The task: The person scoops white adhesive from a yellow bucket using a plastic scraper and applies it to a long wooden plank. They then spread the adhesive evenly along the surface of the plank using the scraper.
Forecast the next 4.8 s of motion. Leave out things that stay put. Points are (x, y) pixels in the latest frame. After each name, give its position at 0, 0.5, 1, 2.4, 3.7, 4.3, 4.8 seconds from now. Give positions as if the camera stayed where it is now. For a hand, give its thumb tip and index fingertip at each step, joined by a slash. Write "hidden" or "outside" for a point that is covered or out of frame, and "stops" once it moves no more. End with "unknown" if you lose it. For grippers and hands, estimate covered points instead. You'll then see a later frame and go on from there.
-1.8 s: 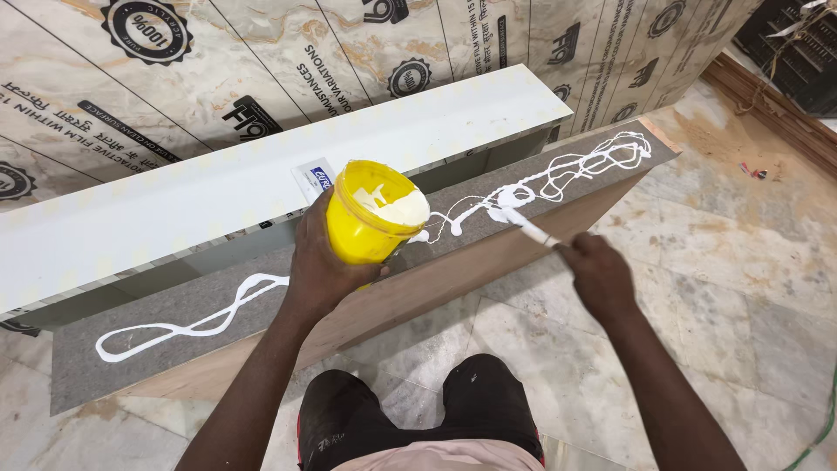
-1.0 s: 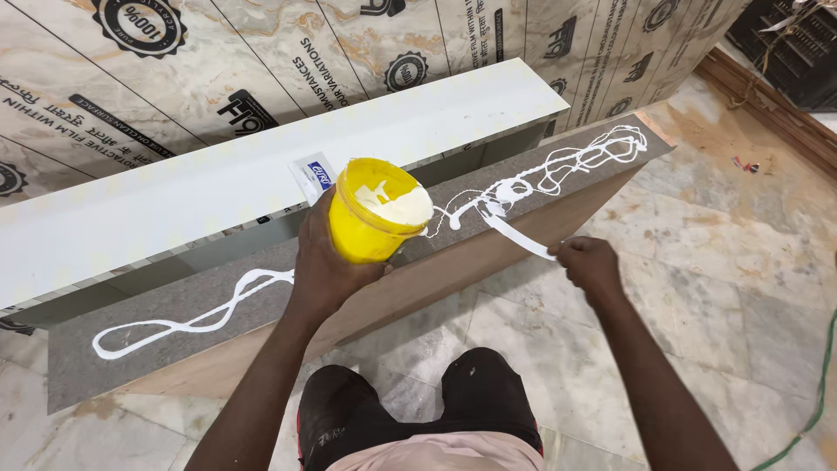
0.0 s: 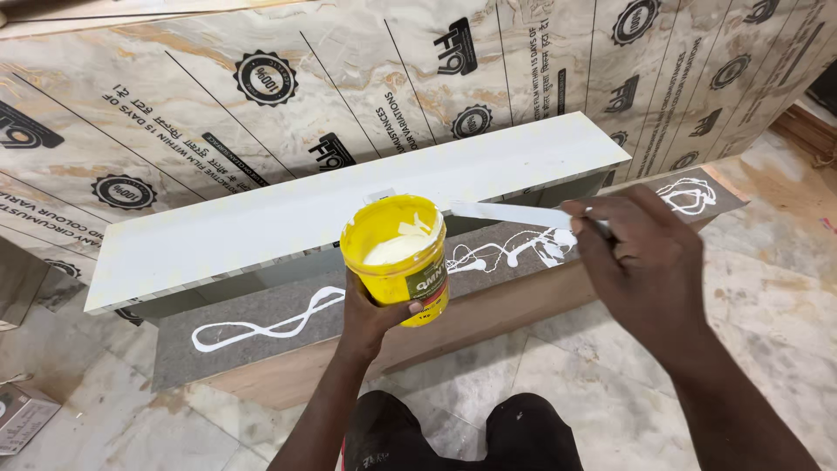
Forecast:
yellow adhesive bucket: (398, 259) (395, 246) (410, 261) (374, 254) (345, 247) (359, 250) (358, 249)
long narrow white plastic stick: (517, 215) (486, 238) (433, 204) (389, 218) (449, 213) (436, 223) (468, 225)
left hand: (418, 306)/(380, 244) (427, 283)/(370, 234) (425, 316)/(367, 240) (398, 303)/(330, 243) (377, 289)/(315, 241) (392, 296)/(319, 242) (387, 298)/(320, 240)
right hand: (577, 219)/(573, 205) (550, 255)/(546, 245) (464, 165)/(467, 148) (447, 184)/(450, 188) (528, 207)/(500, 202) (485, 215)/(475, 213) (522, 209)/(509, 211)

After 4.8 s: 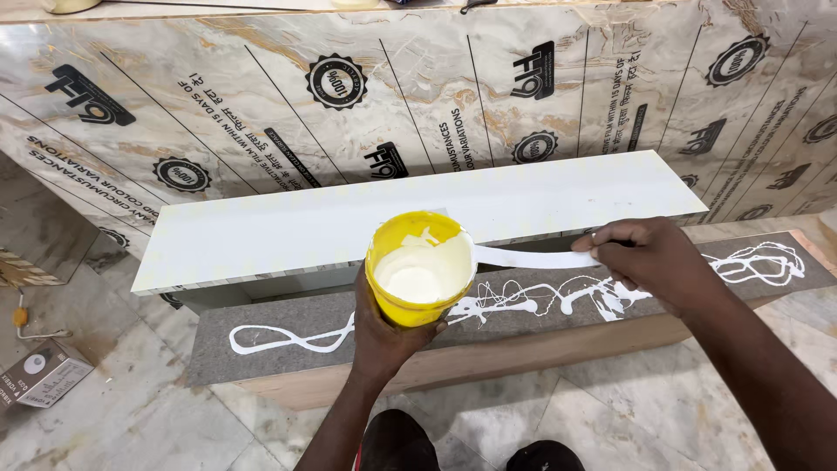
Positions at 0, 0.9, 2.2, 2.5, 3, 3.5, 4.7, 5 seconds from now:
long narrow white plastic stick: (536, 259) (553, 258) (544, 257) (542, 245) (568, 241) (503, 250) (510, 279) (521, 246)
left hand: (443, 326)/(382, 253) (448, 315)/(389, 257) (457, 322)/(395, 255) (459, 317)/(401, 255) (443, 315)/(386, 255) (448, 319)/(396, 258) (439, 320)/(375, 248) (434, 319)/(367, 245)
right hand: (601, 253)/(584, 251) (636, 273)/(620, 253) (607, 254)/(599, 278) (583, 266)/(562, 249) (615, 269)/(604, 244) (543, 278)/(537, 260) (572, 297)/(554, 290) (566, 282)/(559, 280)

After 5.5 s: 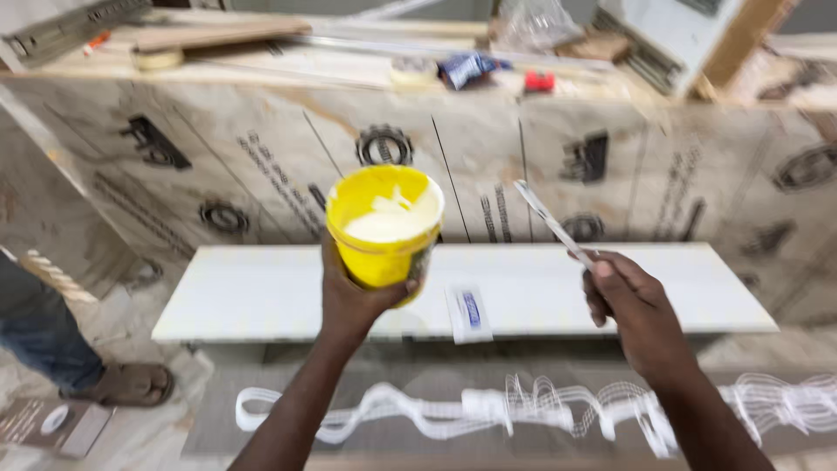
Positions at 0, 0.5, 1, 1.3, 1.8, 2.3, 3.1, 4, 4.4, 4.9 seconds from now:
yellow adhesive bucket: (385, 229) (303, 27) (307, 51) (289, 60) (265, 59) (269, 73) (267, 78) (267, 78) hidden hidden
long narrow white plastic stick: (555, 225) (406, 27) (375, 41) (373, 36) (408, 18) (602, 24) (601, 17) hidden hidden hidden
plastic scraper card with blue logo: (469, 313) (469, 313) (469, 313) (469, 313) (469, 313) (469, 313) (469, 313) (475, 330) (510, 349) (592, 400)
left hand: (412, 286)/(353, 222) (336, 53)/(257, 1) (330, 65)/(266, 21) (312, 75)/(253, 36) (287, 84)/(238, 56) (291, 102)/(273, 108) (303, 117)/(297, 120) (468, 362)/(480, 293) (511, 390)/(521, 296) outside
right hand: (600, 268)/(576, 261) (442, 55)/(453, 51) (406, 62)/(421, 60) (407, 60)/(418, 56) (448, 58)/(456, 49) (622, 55)/(628, 51) (572, 111)/(587, 122) (482, 337)/(493, 334) (517, 355)/(519, 358) (614, 430)/(618, 429)

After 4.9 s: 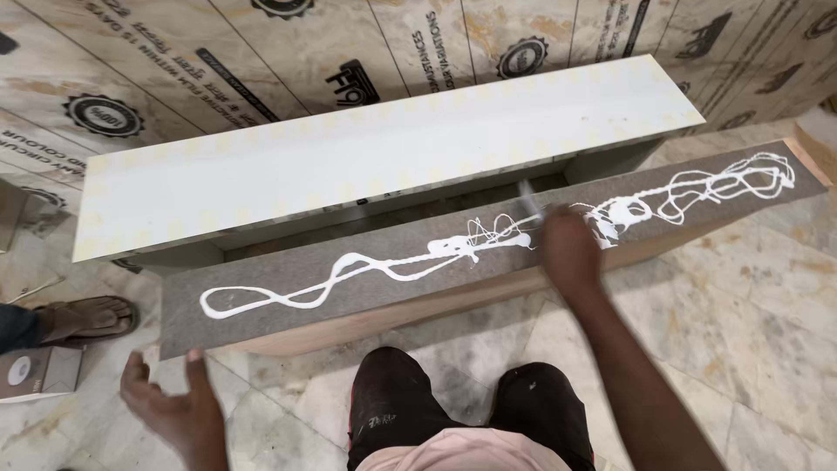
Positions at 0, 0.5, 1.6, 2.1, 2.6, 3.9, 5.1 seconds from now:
plastic scraper card with blue logo: (530, 203) (416, 218) (395, 236) (373, 225) (518, 259) (513, 314) (460, 301)
left hand: (203, 350)/(143, 356) (283, 378)/(271, 372) (363, 362)/(356, 349) (180, 365)/(191, 357) (311, 379)/(319, 375) (376, 337)/(384, 333) (390, 336)/(398, 330)
right hand: (550, 225)/(553, 224) (454, 230)/(451, 226) (419, 266)/(418, 244) (400, 231)/(395, 219) (536, 282)/(535, 273) (525, 333)/(533, 326) (459, 319)/(471, 317)

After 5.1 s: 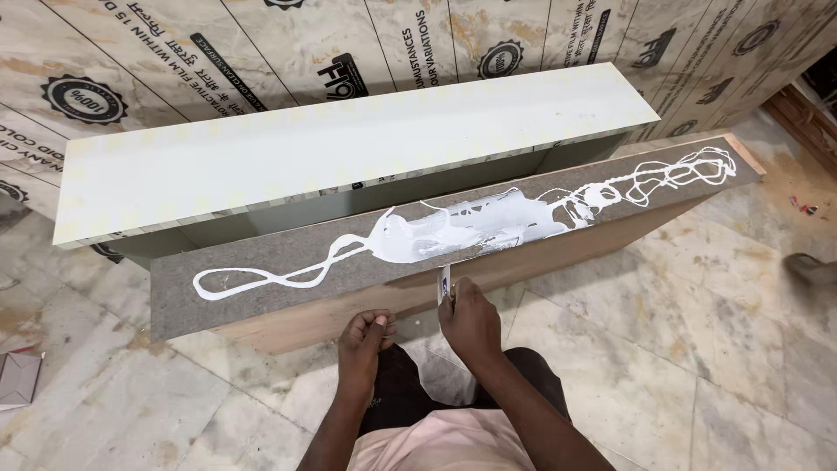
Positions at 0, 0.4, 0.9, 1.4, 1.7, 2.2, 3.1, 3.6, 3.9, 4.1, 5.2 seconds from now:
plastic scraper card with blue logo: (445, 285) (422, 294) (605, 210) (594, 250) (532, 225) (491, 224) (611, 215) (597, 205) (589, 195) (591, 189) (537, 252)
long grey laminate strip: (484, 222) (484, 222) (484, 222) (484, 222) (484, 222) (509, 216) (609, 210) (622, 215) (622, 210) (619, 203) (597, 202)
left hand: (380, 318)/(387, 314) (373, 322)/(381, 320) (410, 286)/(413, 287) (334, 305)/(341, 301) (156, 360)/(173, 345) (176, 327)/(184, 317) (356, 312)/(383, 292) (379, 303)/(398, 292) (371, 298)/(402, 293) (369, 288)/(399, 286) (360, 233)/(396, 223)
right hand: (446, 298)/(457, 297) (432, 307)/(443, 302) (600, 243)/(603, 234) (611, 274)/(612, 273) (543, 223)/(555, 218) (495, 222)/(506, 212) (618, 216)/(632, 213) (599, 218)/(610, 211) (592, 207)/(605, 203) (591, 202)/(603, 199) (563, 265)/(568, 261)

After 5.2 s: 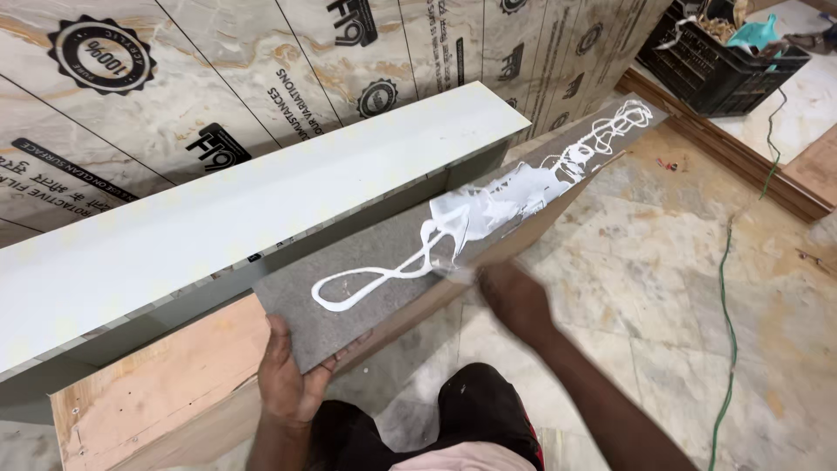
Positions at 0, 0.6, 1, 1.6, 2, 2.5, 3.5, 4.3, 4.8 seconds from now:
plastic scraper card with blue logo: (456, 273) (469, 185) (436, 269) (518, 209) (506, 205) (490, 220) (503, 233) (499, 214) (459, 240)
left hand: (269, 315)/(310, 290) (269, 302)/(310, 277) (276, 293)/(312, 270) (307, 329)/(296, 314) (316, 334)/(261, 296) (341, 352)/(284, 275) stops
right hand: (482, 278)/(485, 274) (491, 206)/(492, 198) (448, 291)/(451, 286) (531, 218)/(537, 209) (522, 213)/(520, 205) (514, 233)/(502, 223) (523, 243)/(511, 232) (508, 230)/(495, 219) (484, 255)/(469, 241)

